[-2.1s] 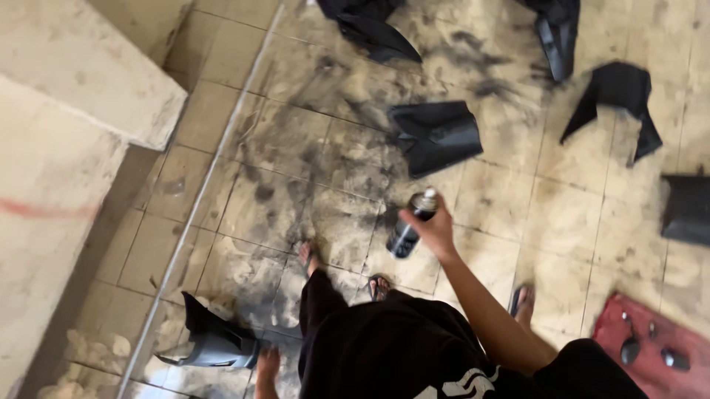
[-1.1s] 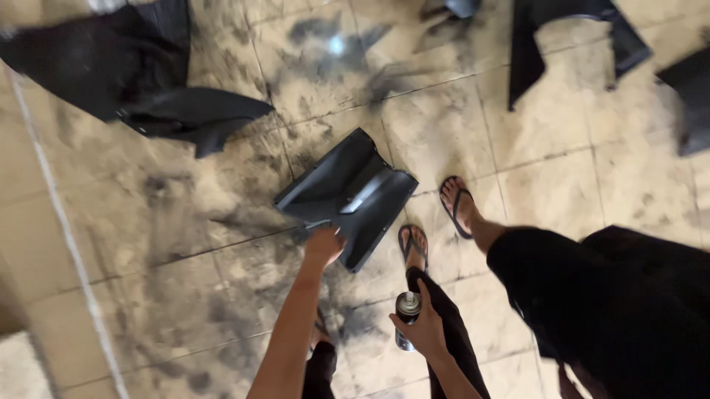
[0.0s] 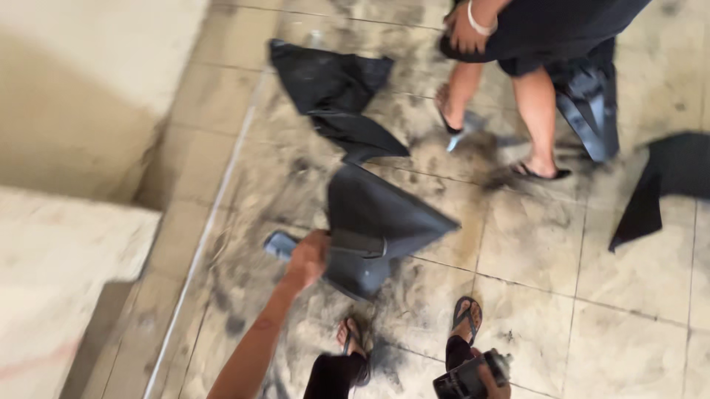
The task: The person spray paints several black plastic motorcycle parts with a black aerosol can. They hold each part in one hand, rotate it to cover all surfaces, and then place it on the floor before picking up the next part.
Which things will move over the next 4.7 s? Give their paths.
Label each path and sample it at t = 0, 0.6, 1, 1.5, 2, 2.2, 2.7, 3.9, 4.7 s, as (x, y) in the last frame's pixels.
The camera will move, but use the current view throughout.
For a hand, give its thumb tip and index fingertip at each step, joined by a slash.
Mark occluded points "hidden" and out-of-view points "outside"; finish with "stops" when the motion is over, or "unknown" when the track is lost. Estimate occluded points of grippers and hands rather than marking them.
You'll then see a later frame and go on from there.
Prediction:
black V-notched plastic leg shield panel: (375, 227) outside outside outside outside outside outside outside outside
black aerosol spray can: (470, 377) (465, 389) outside outside outside outside outside outside outside
left hand: (328, 244)/(329, 236) outside outside outside outside outside outside outside outside
right hand: (475, 338)/(496, 324) (482, 352)/(452, 336) outside outside outside outside/(238, 376) (145, 391)/(139, 355) outside outside

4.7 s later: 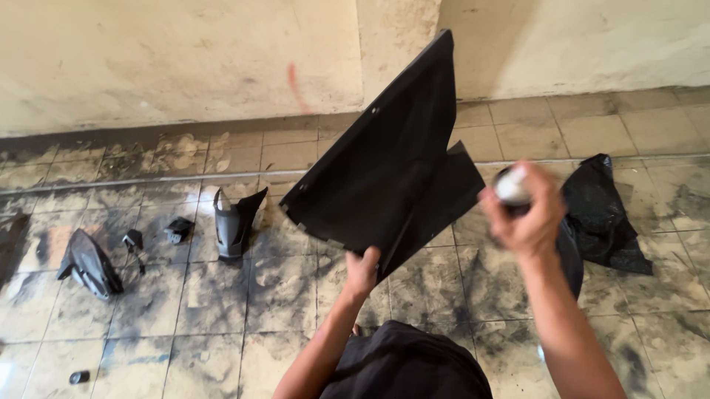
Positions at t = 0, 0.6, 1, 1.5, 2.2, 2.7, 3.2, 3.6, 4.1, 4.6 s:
black V-notched plastic leg shield panel: (394, 172) (401, 178) (404, 185) (406, 175) (416, 186) (418, 171) (406, 170) (404, 200) (393, 208) (391, 200)
black aerosol spray can: (513, 192) (519, 188) (469, 248) (576, 211) (563, 236) (427, 365) (592, 221) (485, 267) (545, 261) (614, 195)
left hand: (375, 246)/(375, 233) (388, 260)/(391, 258) (383, 270)/(383, 272) (401, 265)/(400, 267) (420, 253)/(422, 247) (421, 233)/(417, 241) (408, 258)/(408, 254) (385, 266)/(384, 258) (344, 258)/(342, 247) (319, 274)/(323, 260)
right hand: (488, 191)/(518, 171) (494, 179)/(530, 160) (455, 245)/(471, 228) (546, 195)/(583, 178) (526, 230)/(565, 207) (408, 384)/(419, 353) (549, 222)/(592, 204) (461, 286)/(467, 267) (511, 269)/(544, 244) (560, 197)/(598, 173)

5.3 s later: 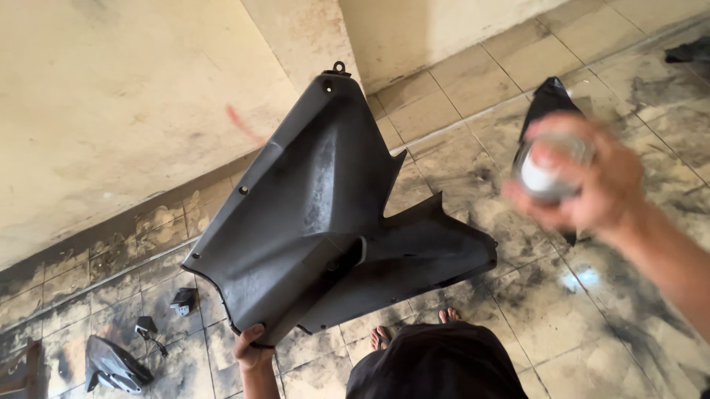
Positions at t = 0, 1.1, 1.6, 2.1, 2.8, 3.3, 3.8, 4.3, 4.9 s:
black V-notched plastic leg shield panel: (331, 233) (323, 241) (335, 254) (340, 258) (327, 234) (330, 230) (323, 223) (332, 226) (343, 222)
black aerosol spray can: (550, 170) (500, 233) (520, 186) (507, 192) (515, 147) (427, 221) (446, 182) (483, 153) (521, 117)
left hand: (256, 327)/(254, 298) (252, 333)/(251, 302) (253, 334)/(252, 300) (269, 343)/(260, 323) (286, 315)/(284, 302) (341, 296)/(337, 291) (342, 288)/(340, 286) (343, 296)/(338, 287) (347, 301)/(340, 293)
right hand: (512, 190)/(521, 163) (486, 243)/(471, 210) (504, 211)/(493, 191) (498, 210)/(479, 197) (480, 130)/(497, 68) (402, 240)/(411, 201) (418, 190)/(432, 155) (446, 148)/(462, 106) (483, 95)/(508, 57)

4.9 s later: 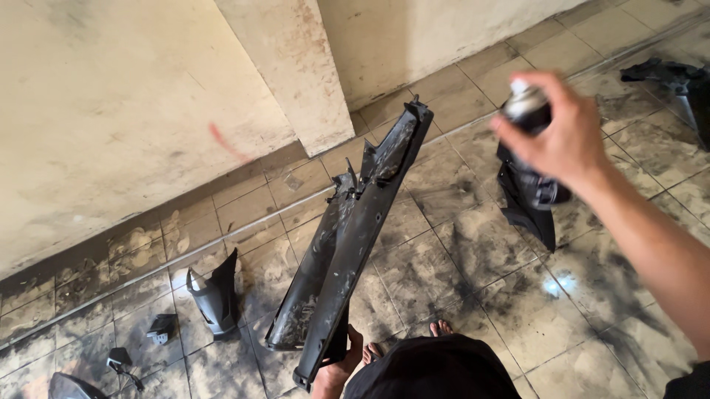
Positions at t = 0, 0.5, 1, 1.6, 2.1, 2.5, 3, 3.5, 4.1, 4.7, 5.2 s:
black V-notched plastic leg shield panel: (346, 244) (344, 211) (352, 220) (331, 208) (342, 203) (343, 205) (345, 217) (329, 205) (341, 214) (348, 210) (347, 199)
black aerosol spray can: (534, 142) (435, 299) (499, 175) (385, 309) (366, 279) (364, 251) (478, 162) (411, 279) (397, 311) (405, 328) (415, 307)
left hand: (352, 327)/(345, 319) (363, 279)/(361, 266) (355, 298)/(355, 293) (340, 260)/(336, 256) (354, 265)/(353, 264) (360, 265)/(357, 260) (345, 290)/(344, 284) (352, 280)/(350, 283) (292, 286)/(310, 263) (281, 281)/(304, 254) (290, 297)/(315, 264)
right hand: (496, 120)/(520, 84) (414, 325)/(415, 287) (468, 161)/(491, 129) (365, 330)/(365, 298) (348, 282)/(354, 257) (343, 262)/(345, 236) (451, 151)/(471, 132) (393, 287)/(398, 257) (383, 326)/(384, 298) (398, 338)/(395, 313) (399, 318)/(403, 289)

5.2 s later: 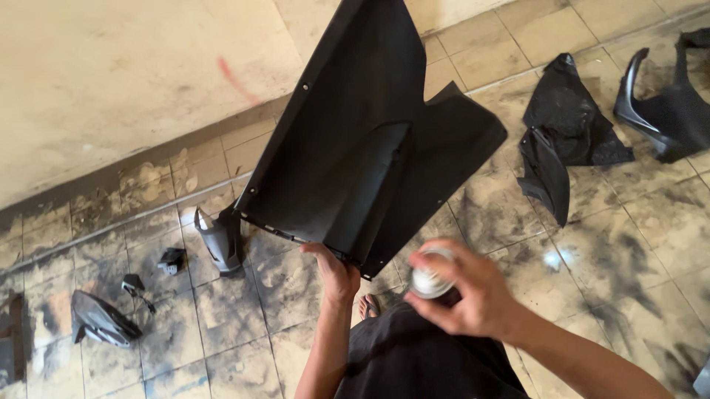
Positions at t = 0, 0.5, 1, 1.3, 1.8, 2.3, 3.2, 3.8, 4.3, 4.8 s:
black V-notched plastic leg shield panel: (366, 150) (368, 169) (351, 182) (333, 165) (310, 155) (280, 151) (326, 150) (337, 156) (301, 146) (290, 141)
black aerosol spray can: (435, 277) (473, 226) (524, 151) (455, 209) (454, 178) (401, 274) (450, 208) (455, 207) (480, 211) (456, 236)
left hand: (298, 249)/(325, 216) (280, 262)/(314, 232) (277, 271)/(316, 241) (275, 277)/(301, 241) (260, 282)/(258, 248) (218, 243)/(245, 209) (232, 221)/(255, 191) (243, 216)/(267, 189) (223, 228)/(250, 193) (249, 261)/(270, 231)
right hand: (415, 286)/(425, 257) (452, 239)/(452, 212) (490, 157)/(519, 125) (435, 209)/(452, 185) (437, 161)/(464, 134) (389, 287)/(384, 270) (419, 223)/(427, 202) (434, 227)/(439, 209) (450, 235)/(456, 210) (437, 250)/(435, 234)

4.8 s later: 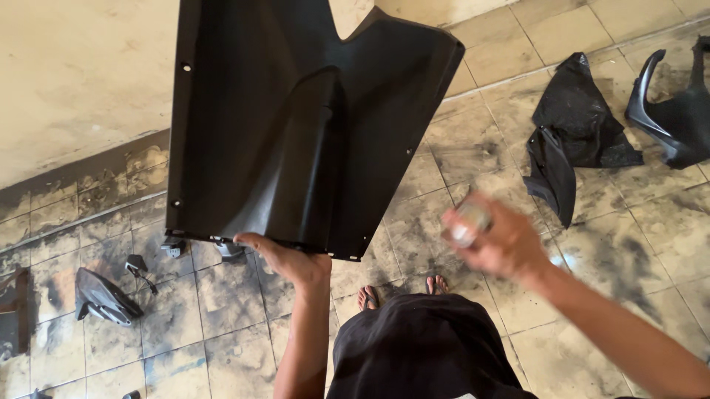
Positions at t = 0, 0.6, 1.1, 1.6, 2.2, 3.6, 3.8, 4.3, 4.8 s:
black V-notched plastic leg shield panel: (302, 122) (277, 108) (264, 114) (286, 111) (287, 107) (241, 127) (250, 130) (248, 122) (254, 125)
black aerosol spray can: (468, 223) (430, 278) (506, 166) (538, 126) (612, 113) (482, 107) (481, 133) (486, 145) (481, 166)
left hand: (257, 242)/(278, 213) (306, 228)/(249, 250) (307, 249)/(242, 269) (307, 253)/(244, 273) (222, 269)/(205, 236) (190, 230)/(194, 214) (188, 230)/(194, 216) (184, 231)/(191, 217) (187, 228)/(195, 212)
right hand: (447, 237)/(447, 220) (406, 299)/(410, 284) (467, 171)/(493, 161) (494, 126)/(528, 101) (567, 101)/(623, 70) (442, 143)/(453, 110) (451, 144)/(466, 128) (450, 185)/(452, 169) (435, 189)/(430, 172)

